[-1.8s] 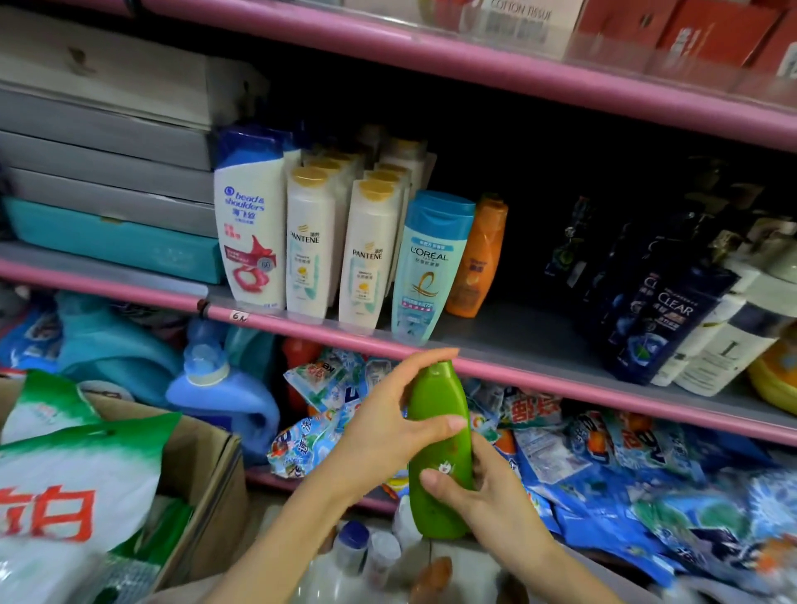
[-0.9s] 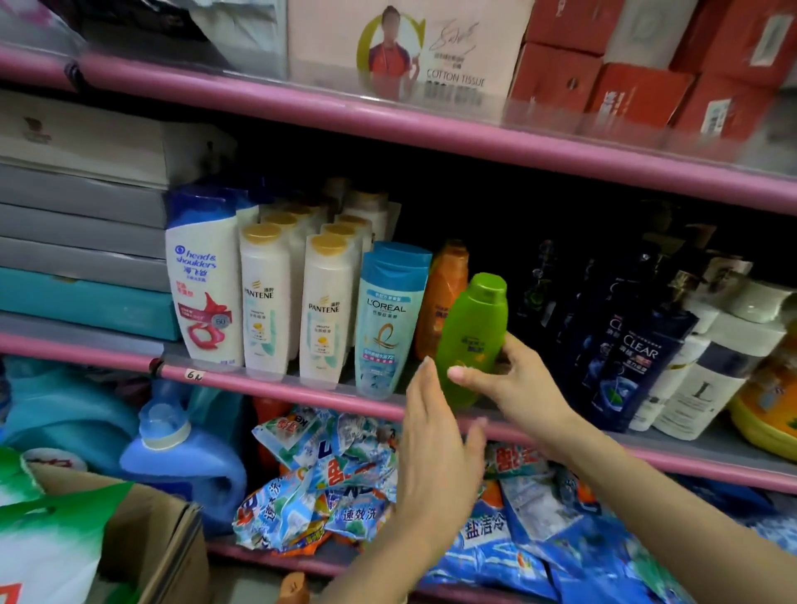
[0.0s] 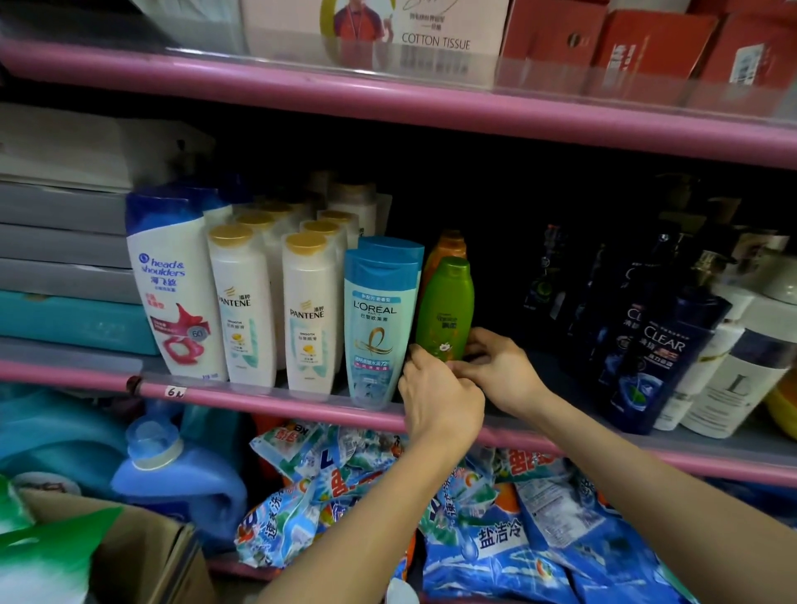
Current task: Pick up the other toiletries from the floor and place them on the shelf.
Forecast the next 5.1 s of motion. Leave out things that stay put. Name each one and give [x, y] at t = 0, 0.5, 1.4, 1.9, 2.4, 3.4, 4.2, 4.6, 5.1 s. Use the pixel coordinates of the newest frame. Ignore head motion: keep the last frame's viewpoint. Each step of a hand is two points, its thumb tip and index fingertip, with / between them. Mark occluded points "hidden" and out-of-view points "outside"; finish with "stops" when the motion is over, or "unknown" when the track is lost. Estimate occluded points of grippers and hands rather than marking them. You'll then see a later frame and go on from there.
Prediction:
green shampoo bottle: [445, 314] [444, 312] [451, 268] stops
orange Rejoice bottle: outside outside outside outside outside outside [428, 348] [421, 348] [428, 339]
orange Rejoice bottle: hidden hidden hidden outside outside outside [287, 580] [267, 525] [294, 497]
left hand: [454, 381]/[426, 351] [460, 377]/[431, 352] outside outside/[311, 580] outside [379, 516]/[384, 477] [340, 448]/[352, 418] [319, 430]/[329, 398] [338, 420]/[347, 390]
right hand: [440, 365]/[446, 343] [441, 362]/[446, 342] outside outside outside [451, 515]/[463, 498] [448, 280]/[462, 244] [438, 293]/[450, 267] [411, 359]/[445, 338]

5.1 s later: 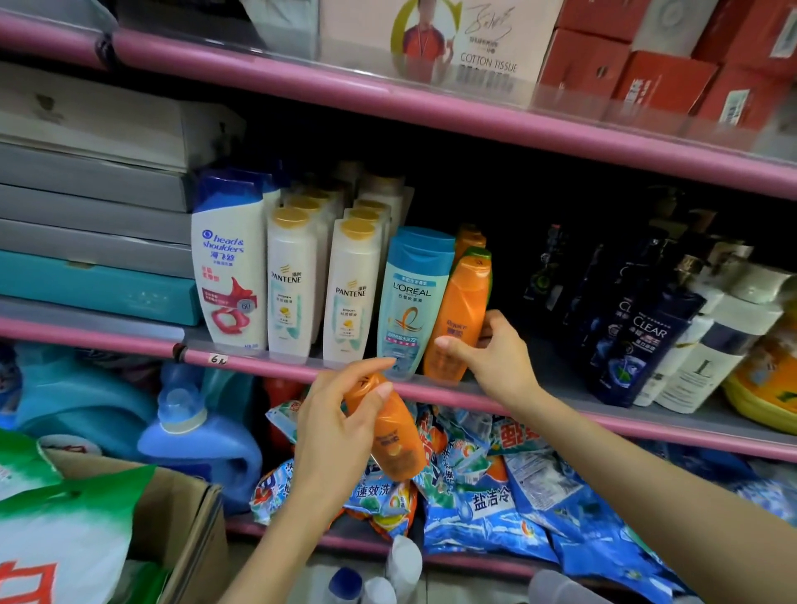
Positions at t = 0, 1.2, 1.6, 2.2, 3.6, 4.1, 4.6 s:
orange Rejoice bottle: [389, 428] [397, 397] [394, 392] [393, 388] hidden [396, 386] [392, 391]
left hand: [385, 383]/[397, 358] [415, 370]/[401, 335] [416, 377]/[404, 340] [410, 375]/[401, 336] unknown

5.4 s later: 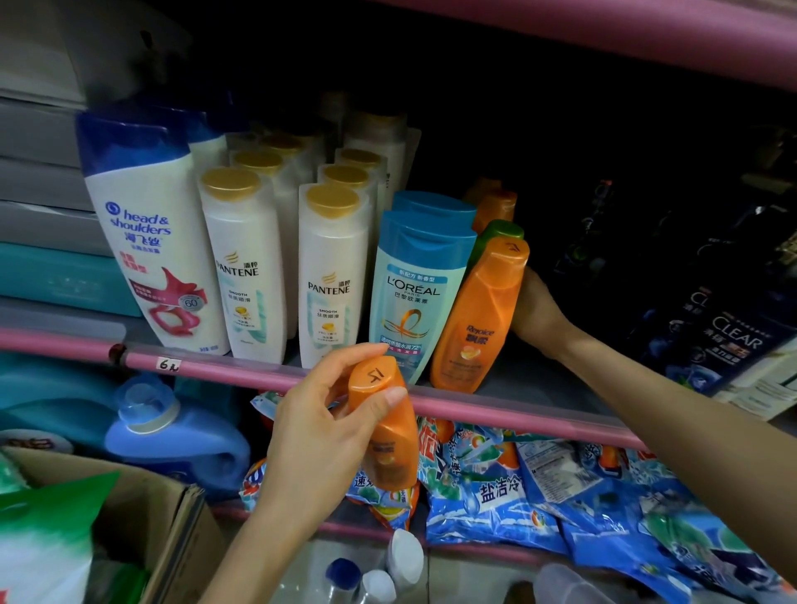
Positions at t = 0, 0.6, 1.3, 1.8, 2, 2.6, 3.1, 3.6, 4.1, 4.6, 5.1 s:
orange Rejoice bottle: [479, 316] [479, 316] [479, 316] [479, 316] [479, 316] [479, 316] [479, 317] [484, 299] [502, 337] stops
orange Rejoice bottle: [385, 423] [385, 421] [382, 430] [379, 426] [381, 427] [381, 426] [386, 432] [382, 428] [423, 463] [536, 340] [510, 347]
left hand: [402, 396]/[393, 349] [400, 392]/[392, 346] [395, 396]/[385, 349] [391, 396]/[382, 347] [390, 398]/[380, 348] [390, 397]/[383, 349] [395, 401]/[388, 352] [396, 394]/[383, 349] [449, 424]/[437, 372] [604, 275]/[574, 217] [554, 286]/[544, 239]
right hand: [475, 281]/[476, 276] [485, 269]/[487, 277] [488, 337]/[489, 310] [465, 341]/[466, 313] [476, 327]/[471, 308] [476, 320]/[473, 298] [450, 370]/[461, 331] [459, 342]/[467, 313] [479, 410]/[479, 385] [499, 332]/[508, 293] [478, 337]/[523, 305]

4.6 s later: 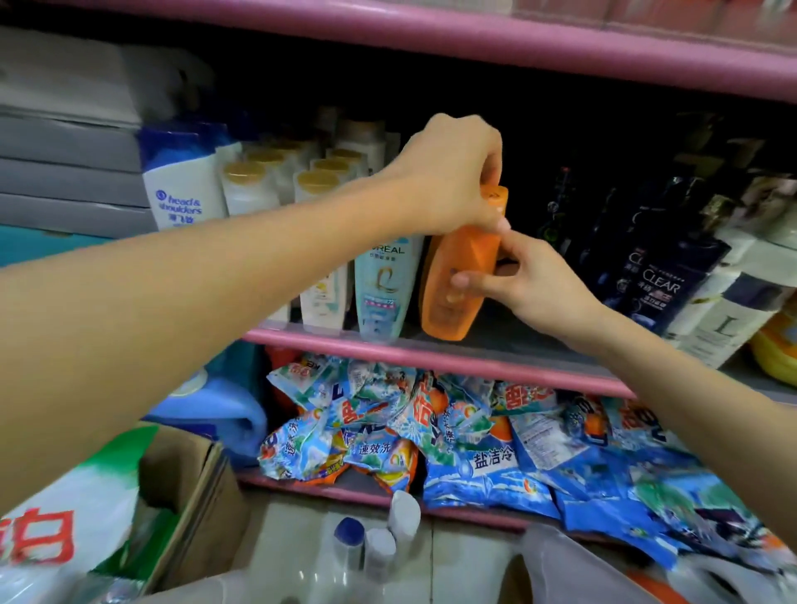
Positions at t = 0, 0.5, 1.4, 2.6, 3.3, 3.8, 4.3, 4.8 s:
orange Rejoice bottle: [461, 269] [466, 283] [533, 327] stops
small blue-capped Head & Shoulders bottle: [347, 545] [347, 545] [347, 545] [358, 549] [334, 536] [477, 378] [535, 287] [516, 302]
white and pink Clear bottle: [379, 555] [379, 555] [379, 555] [375, 556] [395, 548] [582, 335] [598, 307] [590, 303]
left hand: [516, 223]/[497, 184] [492, 242]/[483, 206] [503, 265]/[500, 243] [344, 542]/[350, 525] [351, 534]/[337, 510] [543, 356]/[502, 314] [585, 242]/[567, 211] [564, 238]/[554, 221]
right hand: [450, 279]/[459, 251] [439, 290]/[476, 264] [473, 303]/[504, 289] [375, 569]/[372, 532] [395, 529]/[395, 493] [623, 266]/[622, 240] [627, 248]/[627, 227] [599, 257]/[616, 226]

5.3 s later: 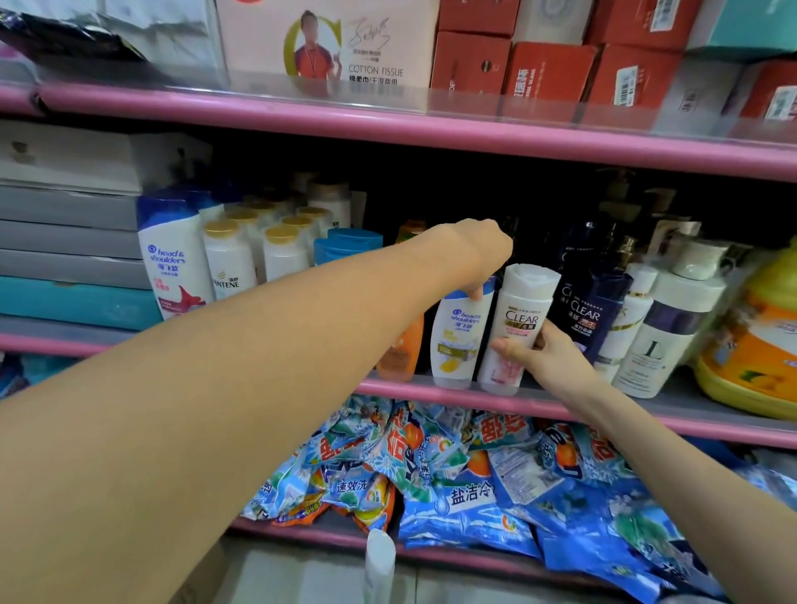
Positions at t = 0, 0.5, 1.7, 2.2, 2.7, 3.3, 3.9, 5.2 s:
small blue-capped Head & Shoulders bottle: [458, 331] [450, 330] [450, 310] stops
white and green Clear bottle: [379, 568] [379, 568] [379, 568] [379, 568] [377, 558] [392, 517] [442, 464] [592, 227]
left hand: [489, 284]/[494, 254] [478, 286]/[482, 253] [493, 343]/[495, 332] [362, 524]/[365, 513] [362, 576]/[373, 543] [375, 588]/[354, 546] [412, 561]/[385, 509] [528, 307]/[540, 253]
right hand: [492, 340]/[499, 318] [486, 338]/[488, 316] [498, 374]/[513, 360] [395, 514]/[403, 499] [372, 569]/[390, 537] [407, 503]/[408, 459] [453, 452]/[480, 401] [638, 202]/[681, 209]

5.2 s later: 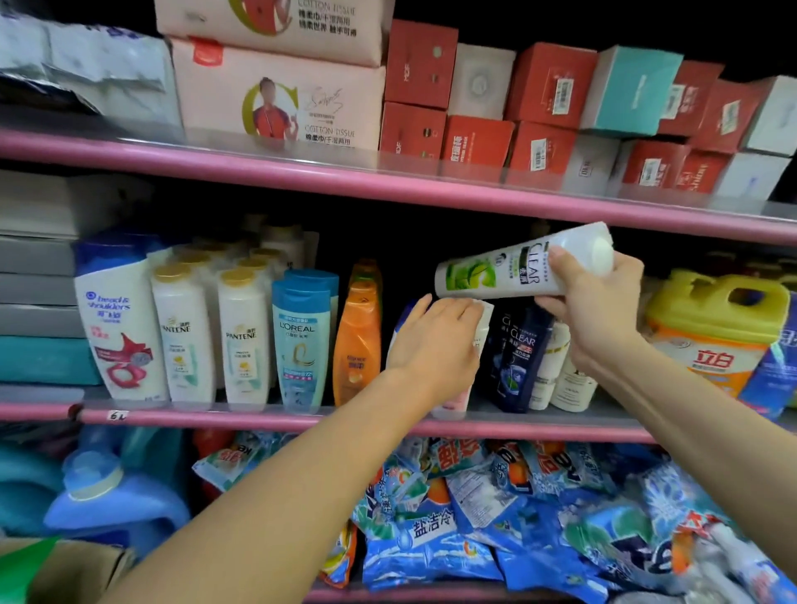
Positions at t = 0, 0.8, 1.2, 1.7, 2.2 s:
white and green Clear bottle: [523, 266] [464, 290] stops
right hand: [556, 247]/[588, 253] [458, 282]/[454, 251] [454, 270]/[447, 249] [444, 265]/[436, 252] [443, 265]/[436, 255]

